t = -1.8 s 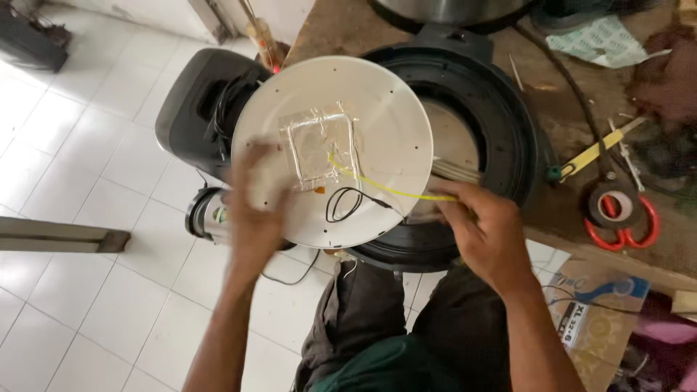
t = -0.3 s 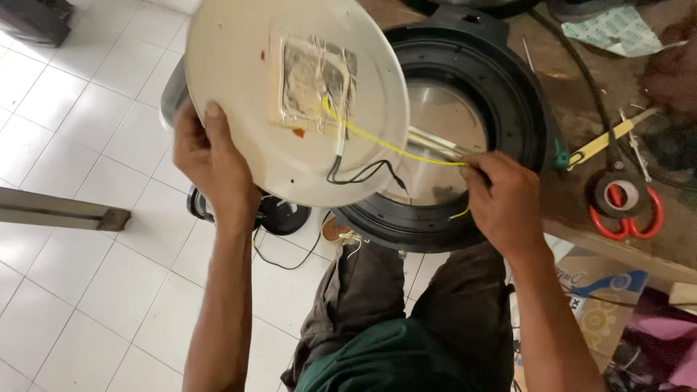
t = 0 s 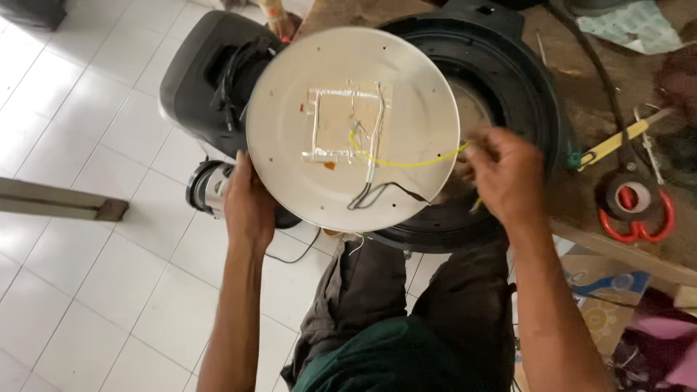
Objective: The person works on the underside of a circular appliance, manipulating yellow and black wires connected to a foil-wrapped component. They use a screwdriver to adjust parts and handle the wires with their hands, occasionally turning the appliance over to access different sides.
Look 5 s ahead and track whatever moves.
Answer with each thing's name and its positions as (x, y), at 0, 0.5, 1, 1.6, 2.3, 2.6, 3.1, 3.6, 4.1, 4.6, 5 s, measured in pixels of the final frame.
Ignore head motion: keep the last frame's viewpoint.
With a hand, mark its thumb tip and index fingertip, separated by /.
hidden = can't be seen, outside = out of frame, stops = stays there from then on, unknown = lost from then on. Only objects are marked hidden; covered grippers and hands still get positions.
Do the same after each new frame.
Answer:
round metal plate with foil patch and wires: (353, 130) (361, 129) (357, 130) (366, 103) (357, 70) (371, 78) (376, 84) (384, 79) (393, 79) (397, 72) (399, 78)
round black cooker lid: (452, 131) (452, 131) (452, 131) (452, 131) (452, 131) (452, 131) (452, 131) (439, 133) stops
left hand: (243, 163)/(258, 156) (378, 247)/(355, 218) (376, 252)/(371, 238) (359, 239)/(345, 211) (305, 156)/(292, 143) (308, 147)/(293, 135) (358, 235)/(358, 231) (381, 243)/(378, 232) (379, 247)/(374, 235) (379, 248)/(374, 242) (346, 242)/(324, 218)
right hand: (459, 154)/(457, 144) (474, 173)/(478, 166) (459, 180)/(461, 178) (441, 187)/(441, 182) (442, 183)/(440, 175) (406, 193)/(404, 189) (391, 197)/(399, 215) (369, 207)/(393, 215) (402, 199)/(403, 205) (430, 189)/(431, 191) (442, 186)/(437, 180)

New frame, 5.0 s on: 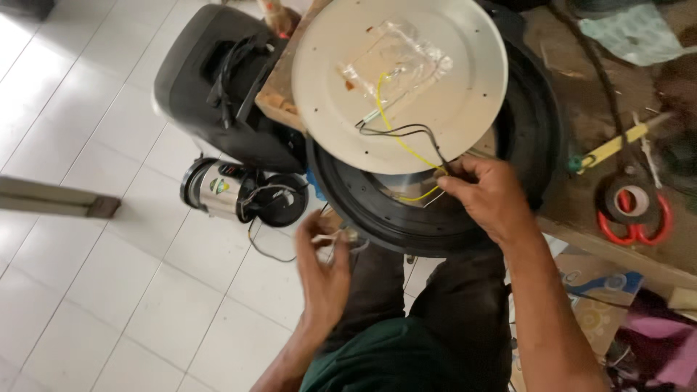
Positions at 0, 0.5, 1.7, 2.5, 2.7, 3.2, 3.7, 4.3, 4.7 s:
round metal plate with foil patch and wires: (399, 76) (395, 77) (388, 74) (398, 78) (398, 78) (398, 76) (398, 77) (395, 65) (395, 37)
round black cooker lid: (436, 135) (431, 133) (427, 137) (437, 140) (438, 139) (435, 139) (438, 136) (450, 134) (463, 108)
left hand: (344, 242)/(322, 218) (398, 203)/(397, 206) (382, 243)/(382, 233) (374, 254)/(371, 236) (379, 254)/(375, 238) (382, 247)/(378, 235) (383, 247)/(382, 229) (396, 235)/(397, 226) (417, 207)/(427, 191)
right hand: (440, 186)/(435, 180) (424, 186)/(428, 182) (405, 206)/(402, 205) (386, 196)/(373, 199) (374, 216)/(373, 205) (386, 227)/(375, 212) (413, 190)/(416, 201) (428, 166)/(430, 170) (475, 123)/(467, 118)

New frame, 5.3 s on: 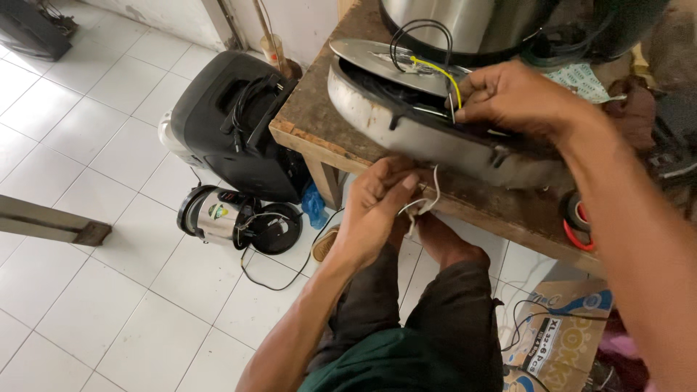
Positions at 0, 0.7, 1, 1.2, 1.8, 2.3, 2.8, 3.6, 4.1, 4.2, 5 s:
round metal plate with foil patch and wires: (405, 68) (408, 72) (414, 72) (421, 75) (410, 85) (404, 72) (418, 68) (416, 87) (420, 80) stops
round black cooker lid: (452, 122) (443, 134) (460, 123) (467, 122) (435, 152) (410, 162) (415, 170) (428, 156) (449, 139) (452, 135) (468, 132)
left hand: (414, 184)/(421, 179) (412, 192)/(408, 189) (443, 183)/(439, 180) (454, 182)/(453, 175) (407, 229)/(410, 241) (389, 256)/(394, 259) (387, 254)/(394, 251) (383, 228)/(380, 232) (422, 203)/(417, 202) (425, 195)/(418, 198) (440, 188)/(434, 194)
right hand: (454, 122)/(449, 114) (445, 130)/(443, 122) (470, 111)/(474, 101) (489, 98)/(491, 92) (491, 110)/(496, 96) (454, 146)/(449, 137) (478, 130)/(487, 121) (464, 171)/(455, 162) (482, 146)/(477, 143) (490, 143)/(481, 140) (500, 139)/(483, 137)

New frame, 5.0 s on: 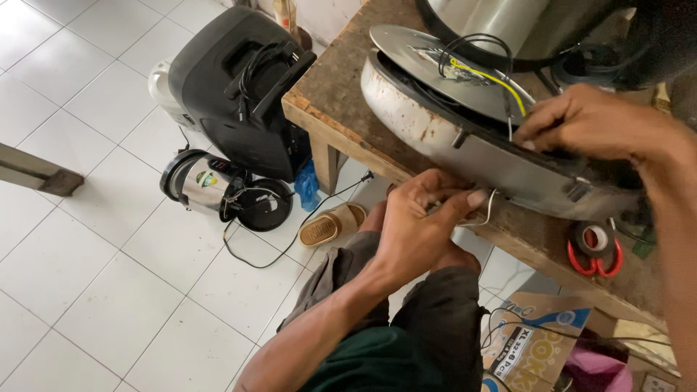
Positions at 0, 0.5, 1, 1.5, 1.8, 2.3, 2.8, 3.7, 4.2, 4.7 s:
round metal plate with foil patch and wires: (452, 74) (451, 74) (452, 79) (459, 70) (458, 69) (451, 81) (440, 95) (437, 121) stops
round black cooker lid: (492, 139) (477, 143) (445, 162) (430, 169) (423, 170) (418, 184) (425, 159) (421, 140) stops
left hand: (481, 200)/(471, 205) (462, 211)/(452, 211) (401, 230)/(400, 212) (374, 242)/(380, 228) (361, 248)/(376, 227) (354, 249)/(346, 254) (360, 213)/(358, 219) (329, 216)/(325, 213) outside (682, 182)/(660, 195)
right hand: (533, 154)/(515, 149) (501, 165)/(482, 171) (466, 175)/(454, 169) (511, 141)/(511, 156) (521, 106)/(500, 114) (491, 132)/(480, 129) (482, 153)/(487, 155) (527, 315)/(525, 303) (459, 314)/(472, 307) (602, 308)/(609, 294)

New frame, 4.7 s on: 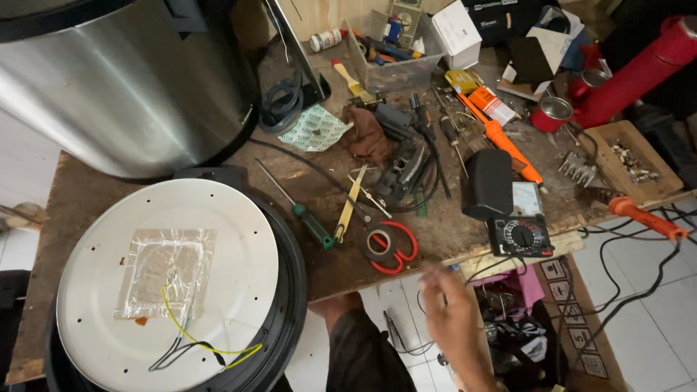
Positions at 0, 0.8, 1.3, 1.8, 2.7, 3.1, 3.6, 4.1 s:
left hand: (344, 214)/(342, 233) (316, 284)/(293, 293) unknown
right hand: (429, 290)/(425, 274) (394, 240)/(401, 219) (416, 249)/(427, 226) outside/(366, 387) outside/(374, 379) (429, 361)/(426, 337) (460, 243)/(459, 225) (381, 174)/(382, 161)

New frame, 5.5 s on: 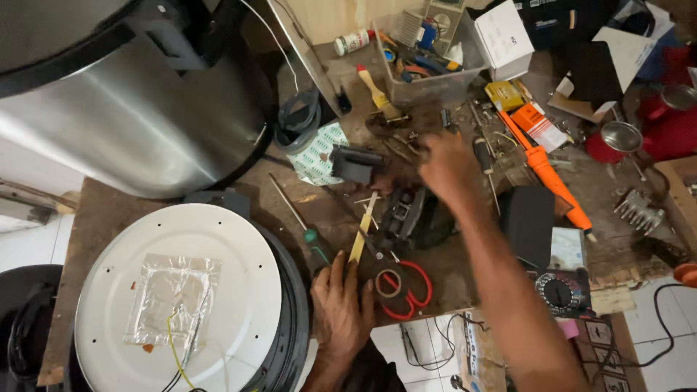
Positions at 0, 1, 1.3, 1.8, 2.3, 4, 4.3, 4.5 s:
thin copper wire: hidden (267, 348) outside outside hidden outside outside outside
left hand: (369, 289)/(356, 267) (268, 381)/(269, 370) outside outside outside outside outside outside
right hand: (427, 167)/(425, 148) (292, 339)/(287, 332) (279, 366)/(268, 364) outside (314, 348)/(307, 356) unknown

